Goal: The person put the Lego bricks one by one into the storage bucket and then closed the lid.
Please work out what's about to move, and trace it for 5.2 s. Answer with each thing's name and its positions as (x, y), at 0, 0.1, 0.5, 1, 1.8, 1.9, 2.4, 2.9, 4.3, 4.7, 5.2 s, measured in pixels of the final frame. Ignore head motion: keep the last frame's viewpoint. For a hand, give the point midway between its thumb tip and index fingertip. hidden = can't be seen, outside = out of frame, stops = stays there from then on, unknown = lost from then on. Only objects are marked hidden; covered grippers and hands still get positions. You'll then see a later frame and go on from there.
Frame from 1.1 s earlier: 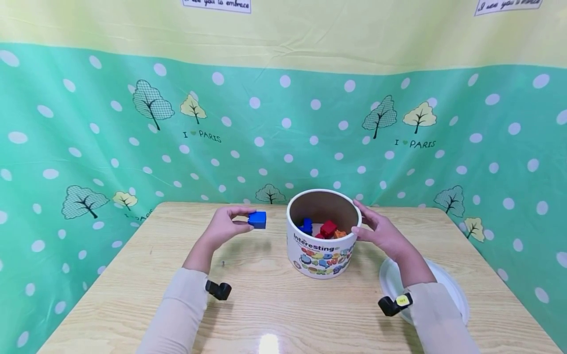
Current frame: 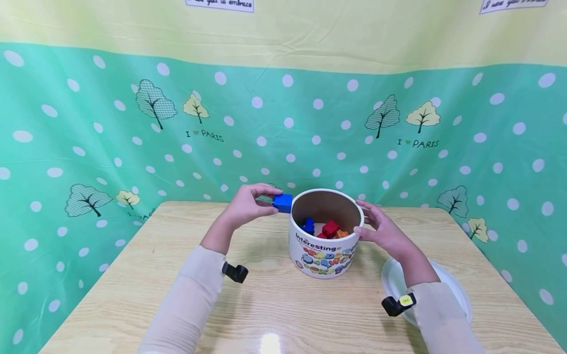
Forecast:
blue toy block: (283, 203) (286, 202) (299, 198) (312, 192) (326, 235) stops
left hand: (276, 203) (279, 202) (293, 197) (306, 190) (315, 190) (314, 188) (306, 187) (285, 203) (293, 266) (315, 286) (347, 296)

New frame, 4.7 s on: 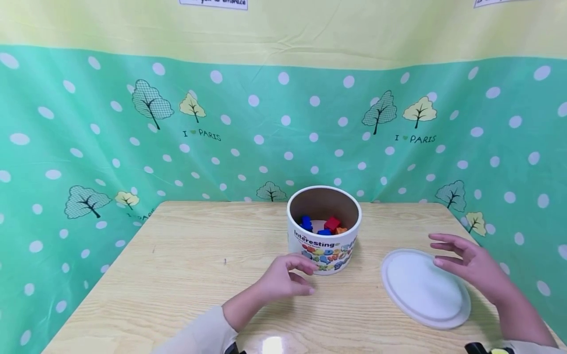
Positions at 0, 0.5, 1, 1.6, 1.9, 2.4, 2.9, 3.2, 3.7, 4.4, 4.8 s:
round white bucket lid: (425, 288) (425, 288) (425, 288) (425, 288) (425, 288) (425, 288) (424, 286) (426, 279) (438, 270) (442, 249) (429, 238)
left hand: (314, 282) (345, 292) (371, 285) (386, 283) (392, 284) (385, 274) (389, 278) (390, 272) (397, 260) (399, 237) (385, 223)
right hand: (433, 250) (451, 257) (462, 267) (461, 274) (459, 278) (461, 279) (458, 281) (458, 277) (475, 264) (488, 248) (482, 238)

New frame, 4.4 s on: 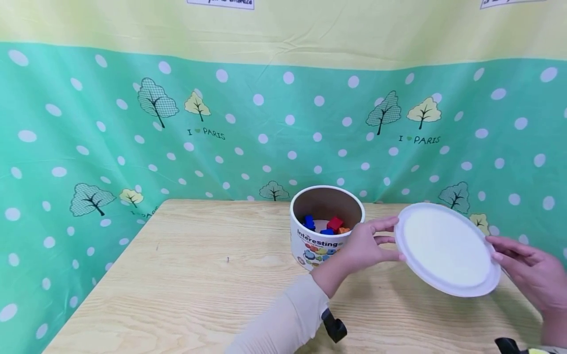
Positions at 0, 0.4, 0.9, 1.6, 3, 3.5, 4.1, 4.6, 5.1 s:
round white bucket lid: (447, 249) (434, 237) (393, 228) (354, 231) (335, 183) (335, 179) (334, 183) (332, 190) (330, 197)
left hand: (403, 237) (389, 222) (349, 215) (310, 222) (287, 186) (287, 184) (291, 189) (291, 195) (291, 202)
right hand: (493, 249) (487, 239) (444, 234) (399, 234) (379, 191) (378, 185) (373, 186) (370, 194) (368, 204)

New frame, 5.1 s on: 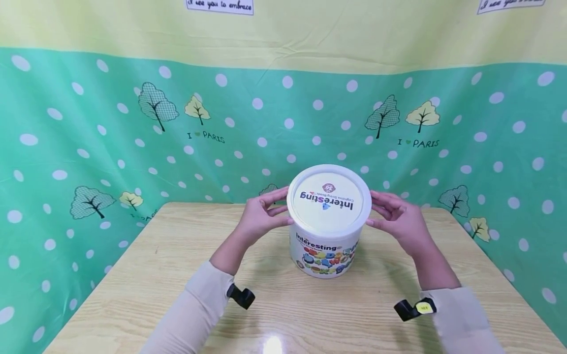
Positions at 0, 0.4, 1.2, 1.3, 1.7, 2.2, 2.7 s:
round white bucket lid: (329, 200) (328, 207) (326, 213) stops
left hand: (290, 205) (290, 211) (291, 218) stops
right hand: (366, 207) (366, 210) (362, 214) (362, 215) (361, 217) stops

